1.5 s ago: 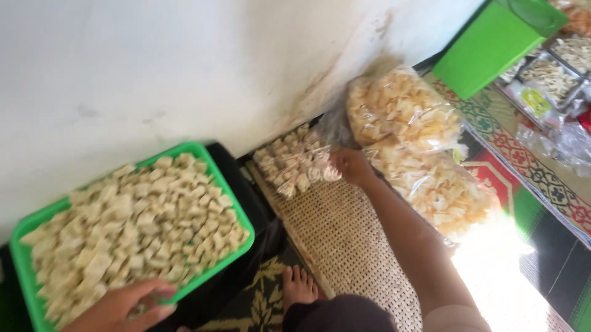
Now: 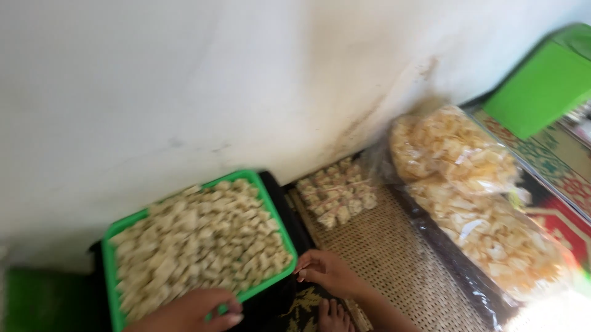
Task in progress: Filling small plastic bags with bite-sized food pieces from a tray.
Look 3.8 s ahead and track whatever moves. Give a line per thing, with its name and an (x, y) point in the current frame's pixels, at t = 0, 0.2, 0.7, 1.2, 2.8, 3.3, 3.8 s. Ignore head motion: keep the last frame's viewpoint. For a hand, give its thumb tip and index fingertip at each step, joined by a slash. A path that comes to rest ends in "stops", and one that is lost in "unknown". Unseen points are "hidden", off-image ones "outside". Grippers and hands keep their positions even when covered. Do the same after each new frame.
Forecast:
left hand: (232, 323)/(233, 321) outside/(219, 327) outside outside outside outside outside
right hand: (303, 271)/(302, 270) (283, 265)/(293, 257) outside outside unknown

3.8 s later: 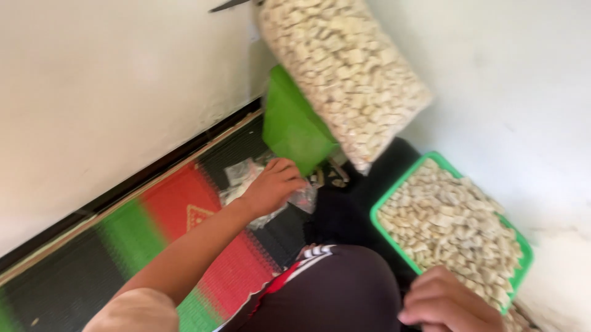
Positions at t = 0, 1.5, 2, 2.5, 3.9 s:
small clear plastic bag: (301, 195) (488, 242) (499, 242) (481, 245) (455, 234)
left hand: (293, 191)/(304, 186) (477, 256)/(490, 229) (488, 258)/(508, 232) (466, 261)/(505, 235) (459, 250)/(469, 238)
right hand: (413, 325)/(407, 321) (496, 260)/(493, 249) (510, 259)/(493, 241) (489, 269)/(470, 254) (473, 251)/(459, 229)

